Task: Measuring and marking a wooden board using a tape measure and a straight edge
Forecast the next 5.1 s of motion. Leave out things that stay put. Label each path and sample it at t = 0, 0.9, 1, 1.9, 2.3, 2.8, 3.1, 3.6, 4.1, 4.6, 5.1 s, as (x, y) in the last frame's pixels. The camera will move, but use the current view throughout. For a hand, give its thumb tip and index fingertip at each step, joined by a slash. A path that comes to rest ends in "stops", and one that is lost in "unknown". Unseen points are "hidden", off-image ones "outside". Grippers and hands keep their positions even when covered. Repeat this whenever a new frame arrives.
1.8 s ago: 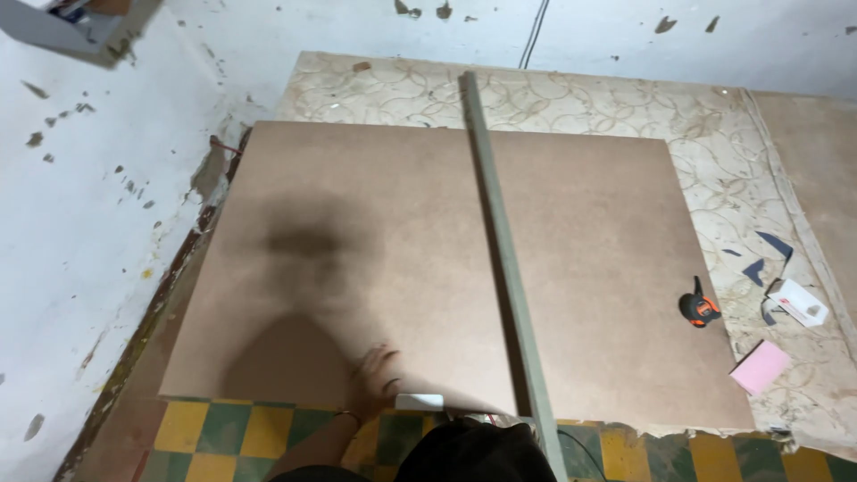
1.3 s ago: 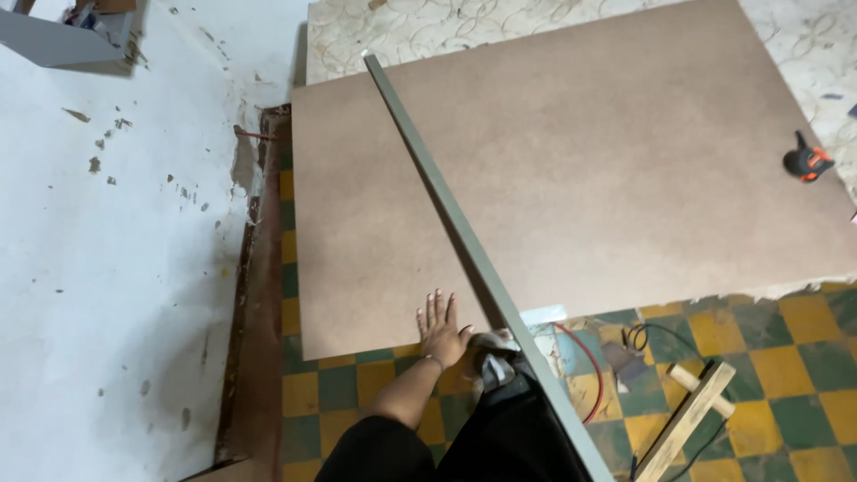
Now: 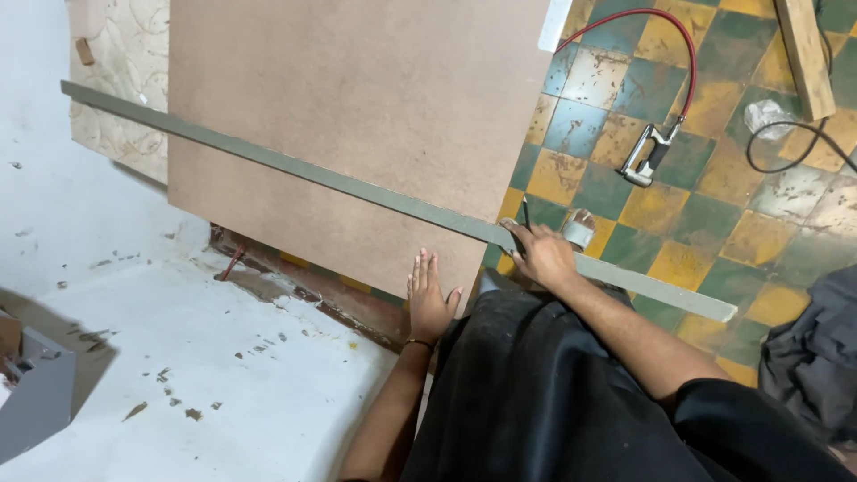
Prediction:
long grey-green straight edge: (399, 202) (370, 193) (362, 187) (374, 190) (373, 170) (366, 184) (379, 184) (380, 187) (386, 194) (377, 192) (391, 177)
large brown wooden board: (355, 100) (355, 100) (355, 100) (315, 32) (348, 45) (324, 71) stops
black pencil: (526, 214) (540, 204) (551, 200) (534, 182) (510, 182) (476, 205) (517, 204) (533, 213) (570, 230) (573, 237) (610, 210)
left hand: (461, 289)/(435, 255) (309, 183)/(273, 173) (279, 168)/(241, 162) (301, 246)/(321, 254) (302, 225)/(309, 242) (417, 259)/(373, 240) (406, 234)/(361, 214) (372, 182)/(320, 158) (291, 155)/(254, 149) (276, 147)/(237, 140) (268, 146)/(228, 140)
right hand: (513, 256)/(508, 227) (515, 244)/(518, 218) (523, 247)/(528, 218) (518, 229)/(523, 210) (484, 227)/(503, 222) (456, 249)/(466, 227) (488, 239)/(493, 215) (502, 245)/(507, 222) (531, 266)/(541, 234) (535, 274)/(543, 244) (561, 241)/(577, 222)

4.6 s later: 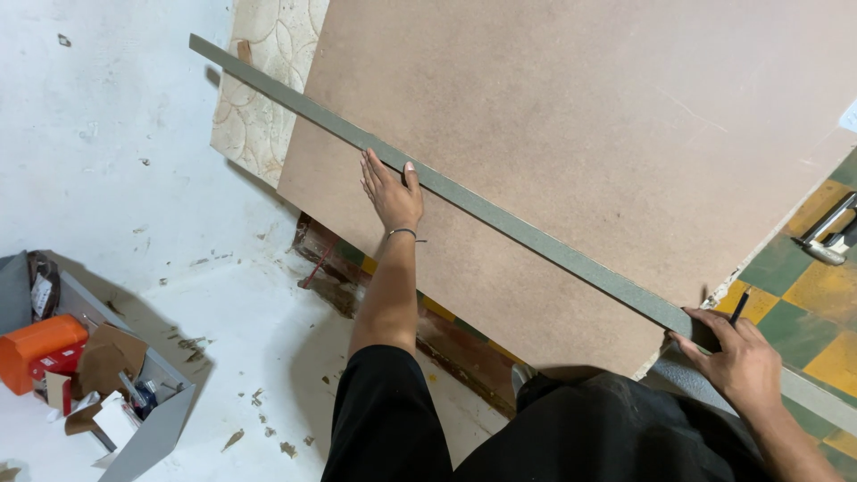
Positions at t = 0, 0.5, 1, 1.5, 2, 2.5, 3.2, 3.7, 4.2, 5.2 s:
long grey-green straight edge: (509, 225) (517, 202) (515, 207) (518, 223) (519, 220) (524, 221) (522, 224) (523, 225) (520, 222) (522, 229)
black pencil: (738, 309) (802, 292) (772, 305) (773, 316) (749, 306) (725, 297) (718, 298) (723, 296) (762, 300) (761, 308)
left hand: (406, 164)/(367, 152) (402, 166)/(361, 155) (403, 161)/(365, 150) (401, 160)/(369, 145) (396, 154)/(366, 138) (381, 141)/(349, 124) (381, 140)/(349, 123) (383, 143)/(350, 124) (403, 159)/(371, 144) (405, 164)/(373, 149)
right hand: (678, 338)/(695, 307) (725, 314)/(746, 292) (718, 335)/(725, 299) (721, 344)/(722, 312) (696, 332)/(706, 299) (671, 320)/(681, 296) (665, 327)/(674, 306) (667, 326)/(676, 302) (700, 336)/(708, 305) (697, 343)/(707, 311)

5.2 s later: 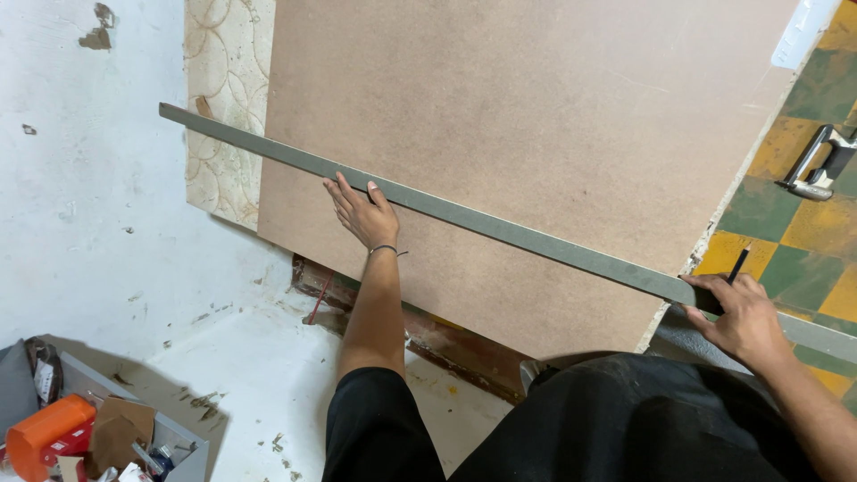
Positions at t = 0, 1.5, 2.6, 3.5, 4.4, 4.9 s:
long grey-green straight edge: (493, 228) (457, 218) (326, 173) (443, 200) (478, 204) (476, 205)
black pencil: (738, 265) (515, 219) (252, 141) (390, 166) (775, 258) (770, 258)
left hand: (369, 184)/(336, 175) (392, 195)/(330, 180) (354, 198)/(312, 172) (371, 172)/(313, 139) (348, 150)/(311, 131) (420, 184)/(382, 167)
right hand: (685, 310)/(688, 277) (548, 187)/(523, 199) (252, 141)/(254, 140) (401, 172)/(393, 168) (735, 314)/(735, 283) (753, 310)/(759, 276)

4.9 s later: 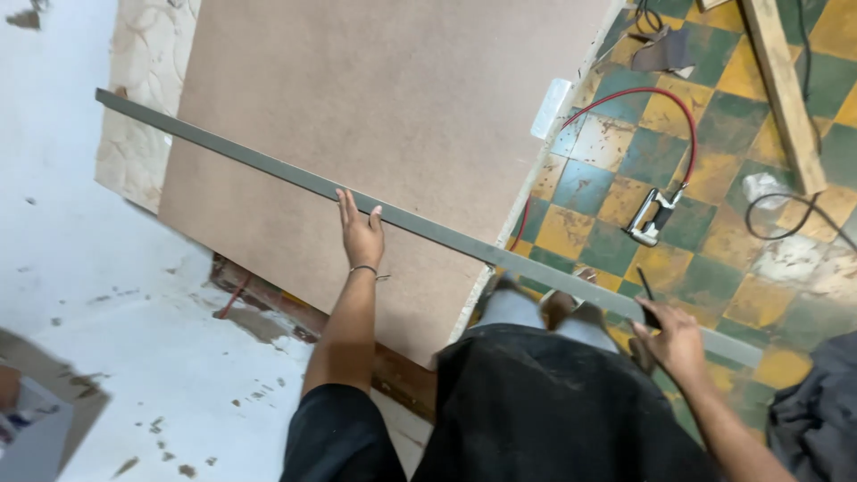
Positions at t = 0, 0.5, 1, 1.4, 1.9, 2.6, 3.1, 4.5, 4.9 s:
long grey-green straight edge: (422, 228) (410, 212) (412, 212) (410, 213) (407, 210) (406, 208) (403, 211) (390, 204) (393, 203)
left hand: (376, 206)/(346, 190) (369, 191)/(339, 172) (359, 184)/(330, 167) (347, 178)/(316, 160) (346, 176)/(316, 159) (345, 175)/(314, 157) (341, 180)/(311, 160) (332, 182)/(299, 169) (335, 179)/(299, 168)
right hand: (634, 326)/(637, 299) (616, 324)/(622, 300) (620, 331)/(628, 308) (622, 331)/(629, 306) (622, 326)/(630, 303) (621, 327)/(626, 303) (622, 324)/(628, 301) (631, 312)/(637, 289) (633, 310)/(639, 287)

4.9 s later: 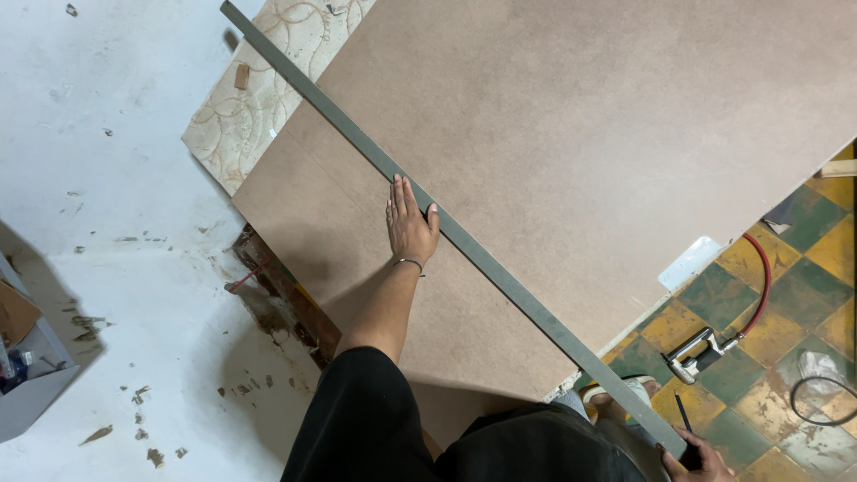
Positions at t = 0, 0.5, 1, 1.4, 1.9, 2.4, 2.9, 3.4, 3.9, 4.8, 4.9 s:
long grey-green straight edge: (469, 246) (471, 252) (481, 256) (492, 268) (484, 258) (454, 216) (407, 169) (421, 187) (463, 236) (500, 271) (495, 275)
black pencil: (683, 414) (683, 419) (693, 425) (687, 429) (744, 411) (445, 137) (329, 86) (329, 83) (434, 176) (712, 383) (753, 385)
left hand: (433, 205)/(404, 180) (401, 166)/(366, 148) (418, 190)/(373, 148) (420, 187)/(383, 142) (427, 192)/(389, 149) (423, 184)/(383, 142) (411, 188)/(373, 140) (424, 189)/(374, 147) (415, 190)/(369, 144) (385, 157)/(360, 159) (390, 161)/(347, 143)
right hand: (660, 446)/(670, 424) (663, 458)/(668, 430) (675, 466)/(692, 443) (663, 467)/(680, 443) (726, 438)/(730, 418) (463, 148)/(450, 135) (333, 90)/(327, 85) (337, 83)/(335, 84) (445, 186)/(438, 180) (730, 421)/(721, 390) (772, 447)/(759, 407)

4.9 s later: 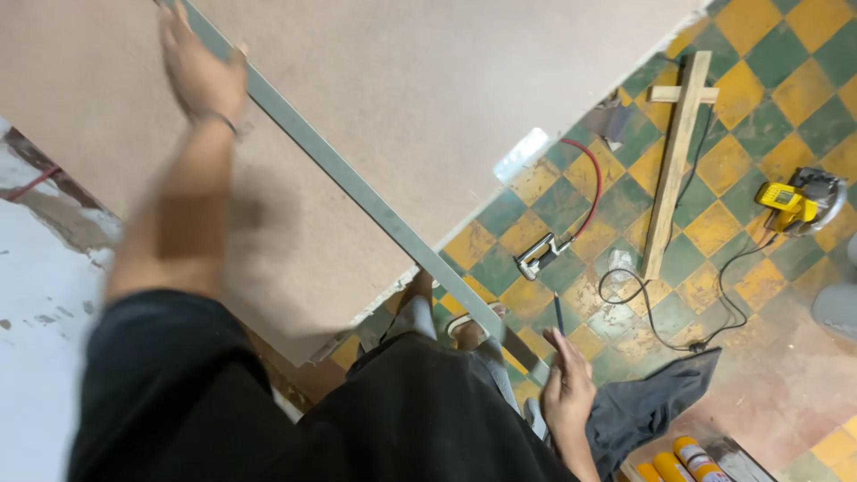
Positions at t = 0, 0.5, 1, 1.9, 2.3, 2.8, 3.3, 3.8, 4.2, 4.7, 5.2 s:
long grey-green straight edge: (368, 201) (342, 150) (348, 179) (411, 186) (403, 167) (399, 165) (386, 157) (395, 148) (402, 141) (397, 138) (395, 133)
black pencil: (558, 315) (563, 312) (528, 305) (546, 333) (554, 327) (546, 332) (537, 327) (543, 317) (535, 315) stops
left hand: (241, 44)/(174, 4) (460, 320)/(466, 293) (400, 266)/(380, 238) (417, 200)/(381, 153) (428, 198)/(396, 148) (431, 204)/(402, 151) (428, 204)/(395, 151) (386, 125)/(346, 84) (350, 47)/(316, 3) (342, 30)/outside (341, 25)/outside
right hand: (559, 360)/(558, 332) (553, 346)/(562, 320) (522, 341)/(533, 312) (523, 362)/(536, 343) (526, 358)/(542, 338) (522, 364)/(536, 344) (514, 360)/(528, 338) (525, 347)/(537, 327) (514, 342)/(528, 323) (514, 349)/(529, 331) (510, 346)/(525, 330)

